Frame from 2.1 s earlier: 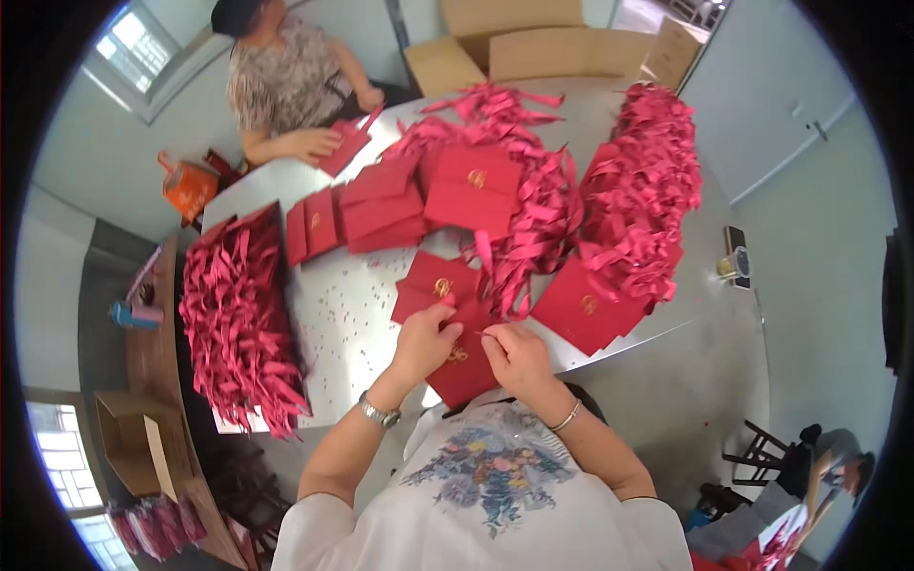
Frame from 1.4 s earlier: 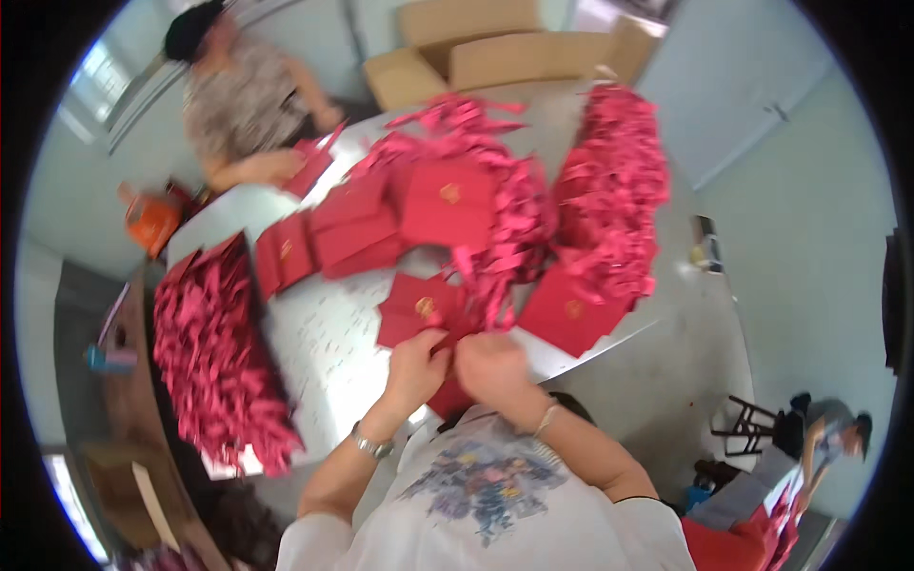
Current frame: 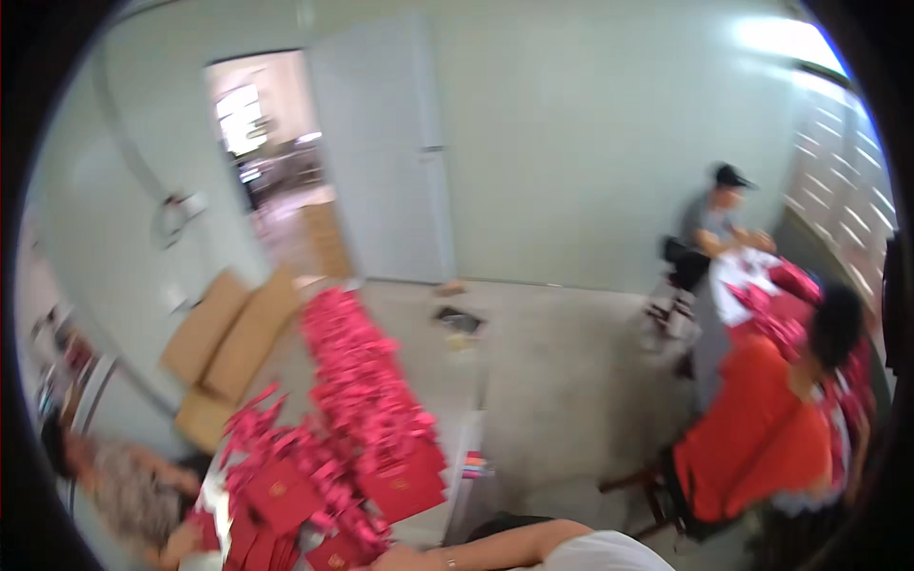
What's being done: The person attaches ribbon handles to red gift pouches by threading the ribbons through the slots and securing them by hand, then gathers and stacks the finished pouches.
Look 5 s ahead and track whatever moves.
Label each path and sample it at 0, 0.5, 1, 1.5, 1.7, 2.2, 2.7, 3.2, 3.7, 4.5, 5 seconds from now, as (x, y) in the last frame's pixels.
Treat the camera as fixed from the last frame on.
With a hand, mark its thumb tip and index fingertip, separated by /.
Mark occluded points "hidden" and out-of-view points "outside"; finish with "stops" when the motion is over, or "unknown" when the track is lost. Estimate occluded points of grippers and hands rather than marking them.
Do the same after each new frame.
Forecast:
right hand: outside outside outside (370, 565)/(356, 560) (375, 567)/(366, 568) (383, 564)/(363, 560) (384, 560)/(362, 554) (383, 561)/(380, 557) (401, 552)/(394, 548) (401, 557)/(398, 554) (389, 564)/(385, 561)

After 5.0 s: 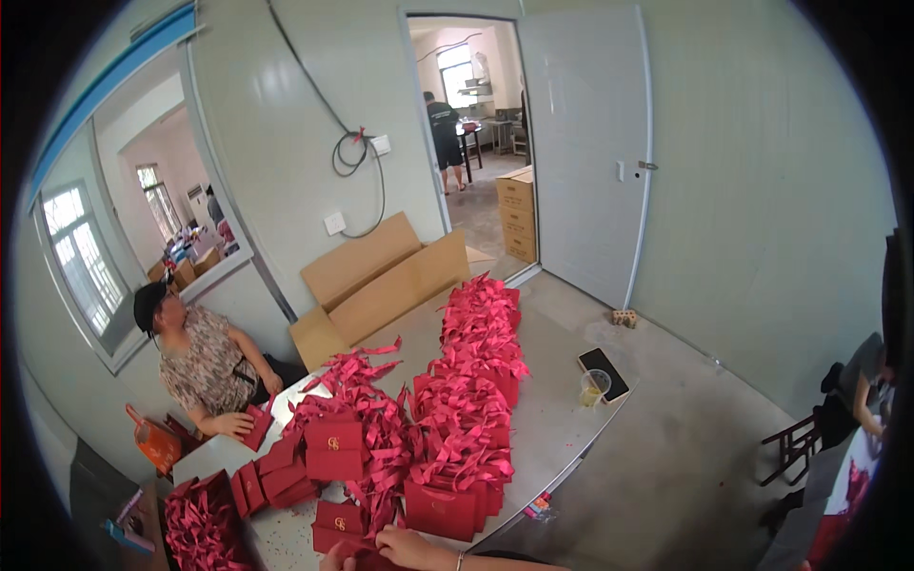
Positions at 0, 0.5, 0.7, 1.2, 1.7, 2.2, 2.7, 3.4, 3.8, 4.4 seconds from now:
red gift pouch with gold logo: (368, 561) (359, 559) (357, 564) (339, 552) (337, 560) (336, 560) (339, 566) stops
pink satin ribbon handle: hidden (342, 531) (352, 539) (354, 539) (337, 550) (319, 537) (324, 544) (336, 547) (328, 539) (325, 543)
left hand: (349, 557)/(341, 542) (338, 558)/(334, 555) (329, 562)/(325, 557) (306, 557)/(304, 552) (313, 560)/(314, 557) (333, 556)/(329, 545) (340, 559)/(337, 554) (350, 566)/(347, 561) (333, 563)/(326, 549) outside/(330, 566)
right hand: (382, 551)/(381, 546) (367, 543)/(359, 519) (381, 550)/(377, 534) (375, 556)/(377, 525) (380, 563)/(372, 557) (323, 548)/(321, 534) (322, 547)/(322, 534) (340, 563)/(339, 558) (347, 562)/(349, 559) (336, 568)/(342, 567)

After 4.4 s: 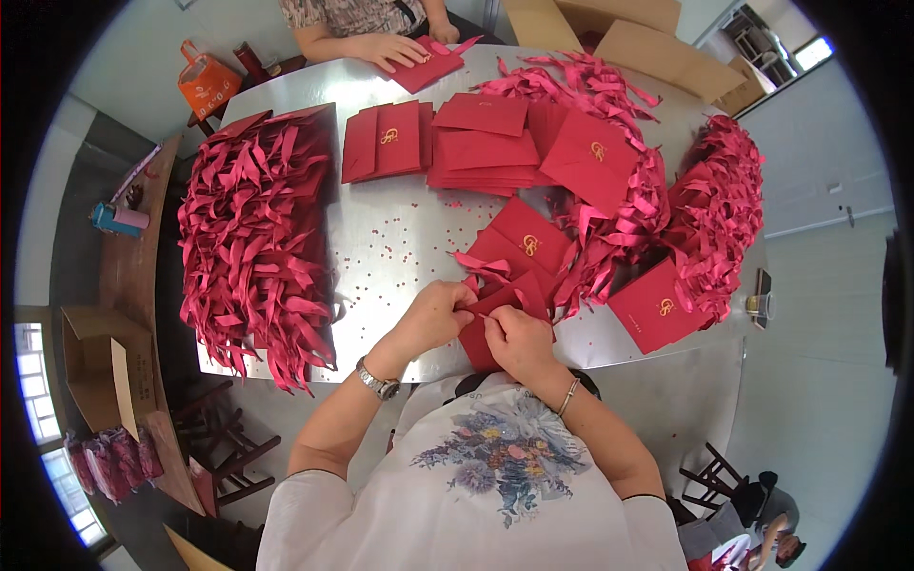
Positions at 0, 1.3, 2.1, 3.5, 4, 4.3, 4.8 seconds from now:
left hand: (465, 318)/(470, 308) (473, 314)/(479, 306) (477, 321)/(486, 310) (480, 312)/(488, 299) (476, 309)/(483, 299) stops

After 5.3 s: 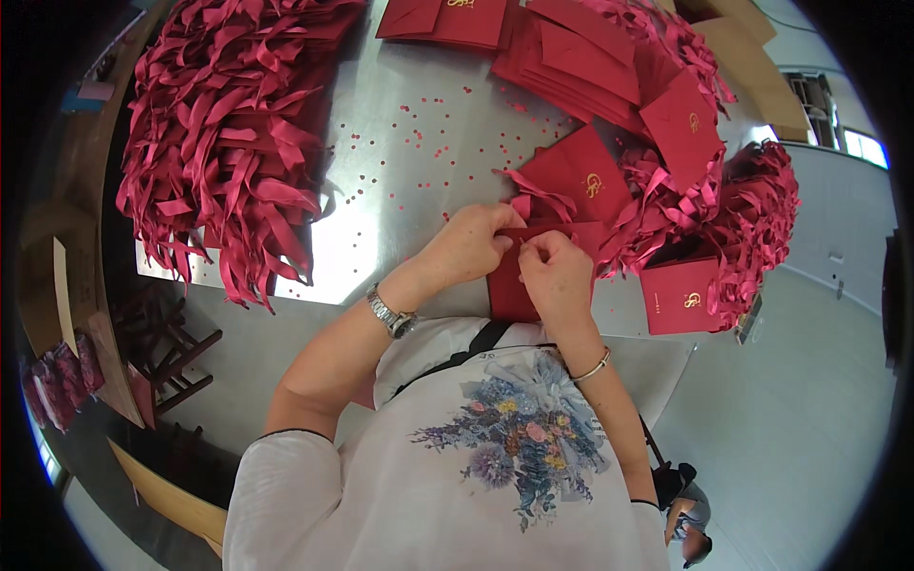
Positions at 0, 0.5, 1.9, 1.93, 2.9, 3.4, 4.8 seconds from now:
red gift pouch with gold logo: (517, 277) (519, 270) (514, 239) (514, 240) (503, 255) (516, 250) (549, 276)
pink satin ribbon handle: (540, 198) (538, 196) (546, 221) (547, 222) (483, 179) (523, 189) (564, 218)
left hand: (506, 243)/(517, 230) (522, 244)/(532, 230) (520, 223)/(524, 217) (517, 226)/(523, 220) (465, 133)/(466, 127) (495, 195)/(507, 180) (562, 266)/(571, 263)
right hand: (526, 246)/(529, 253) (538, 236)/(549, 231) (527, 261)/(539, 244) (525, 263)/(537, 245) (524, 276)/(530, 245) (580, 291)/(588, 268) (585, 231)/(594, 233)

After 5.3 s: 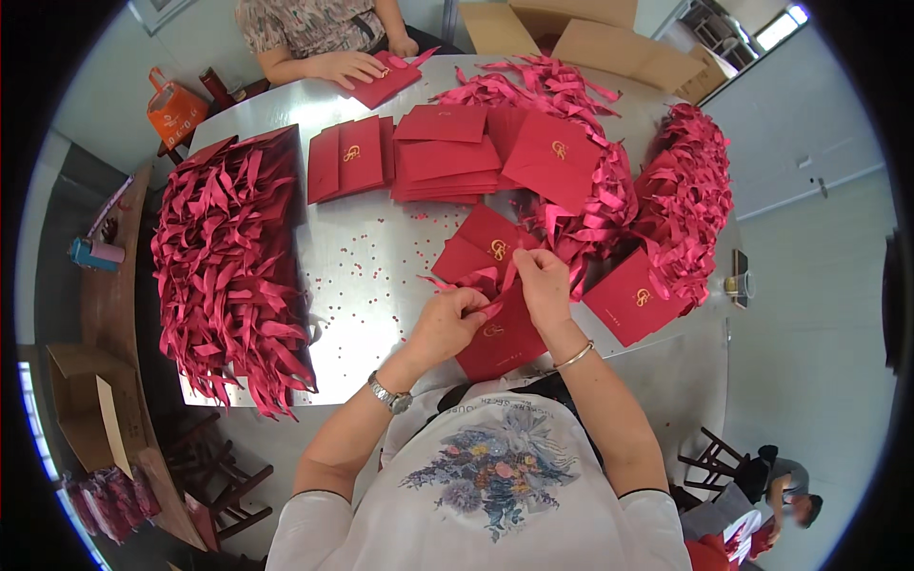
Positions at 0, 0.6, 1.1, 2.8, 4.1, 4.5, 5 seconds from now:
red gift pouch with gold logo: (498, 335) (540, 345) (636, 310) (651, 301) (651, 301) (651, 301) (632, 315)
pink satin ribbon handle: (494, 293) (523, 310) (633, 288) hidden hidden hidden hidden
left hand: (485, 315)/(485, 307) (502, 316)/(501, 269) (544, 333)/(548, 307) (762, 529)/(788, 481) (446, 272)/(455, 259) (496, 299)/(505, 270) (601, 307)/(606, 261)
right hand: (522, 252)/(517, 262) (553, 348)/(558, 339) (634, 318)/(657, 313) (871, 400)/(868, 409) (546, 275)/(544, 272) (653, 335)/(652, 324) (675, 304)/(688, 281)

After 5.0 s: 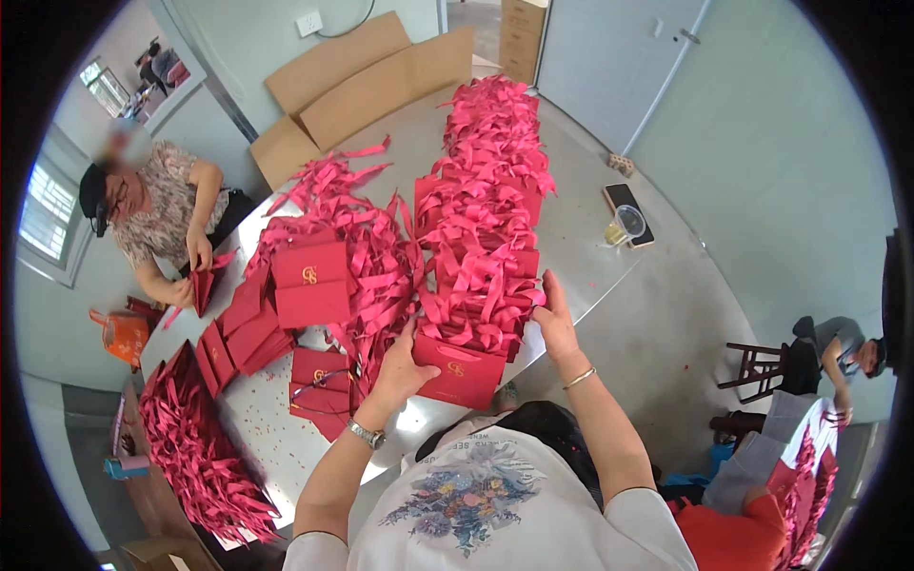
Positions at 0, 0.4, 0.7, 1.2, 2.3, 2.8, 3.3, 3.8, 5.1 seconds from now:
red gift pouch with gold logo: (457, 370) (474, 336) (496, 326) (508, 331) hidden hidden hidden hidden hidden
stack of red pouches with ribbons: (473, 327) (479, 294) (493, 291) (503, 298) (500, 326) (497, 394) (487, 458) (462, 491) (319, 535)
left hand: (438, 371)/(422, 326) (455, 338)/(427, 301) (480, 326)/(436, 277) (489, 332)/(458, 294) (491, 366)/(459, 317) (452, 357)/(467, 334) (452, 421)/(463, 396) (431, 459)/(446, 426) (336, 509)/(331, 486)
right hand: (534, 312)/(547, 272) (531, 286)/(524, 265) (540, 273)/(514, 269) (546, 286)/(524, 277) (547, 330)/(533, 302) (576, 277)/(535, 266) (511, 436)/(434, 408) (413, 494)/(410, 496) (378, 530)/(354, 540)

